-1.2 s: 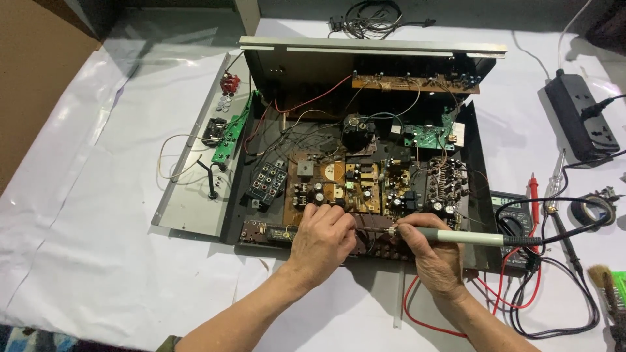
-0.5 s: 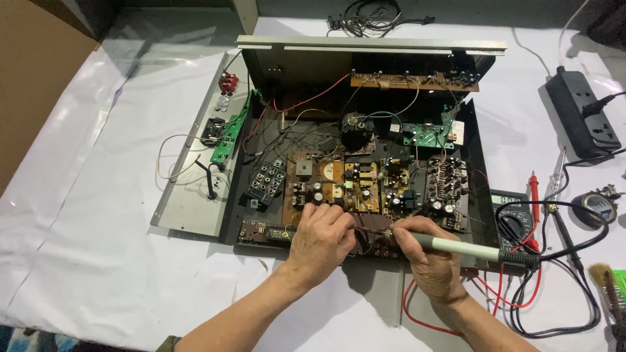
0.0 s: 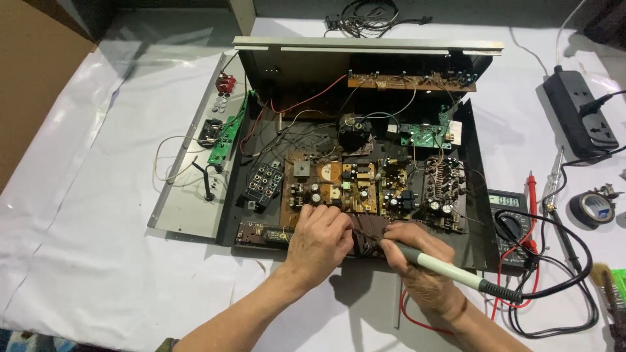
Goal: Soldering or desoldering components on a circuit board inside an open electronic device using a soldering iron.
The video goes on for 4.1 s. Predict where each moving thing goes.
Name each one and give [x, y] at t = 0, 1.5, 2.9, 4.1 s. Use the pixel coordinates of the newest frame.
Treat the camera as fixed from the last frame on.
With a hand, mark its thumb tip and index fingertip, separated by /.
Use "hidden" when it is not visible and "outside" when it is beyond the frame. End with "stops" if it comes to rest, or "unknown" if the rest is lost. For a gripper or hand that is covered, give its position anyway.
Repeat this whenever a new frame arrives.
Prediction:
white and grey soldering iron: [431, 263] [447, 238] [445, 241] [414, 278]
right hand: [386, 242]/[386, 241] [400, 226]/[396, 228] [397, 229]/[395, 229] [373, 252]/[376, 254]

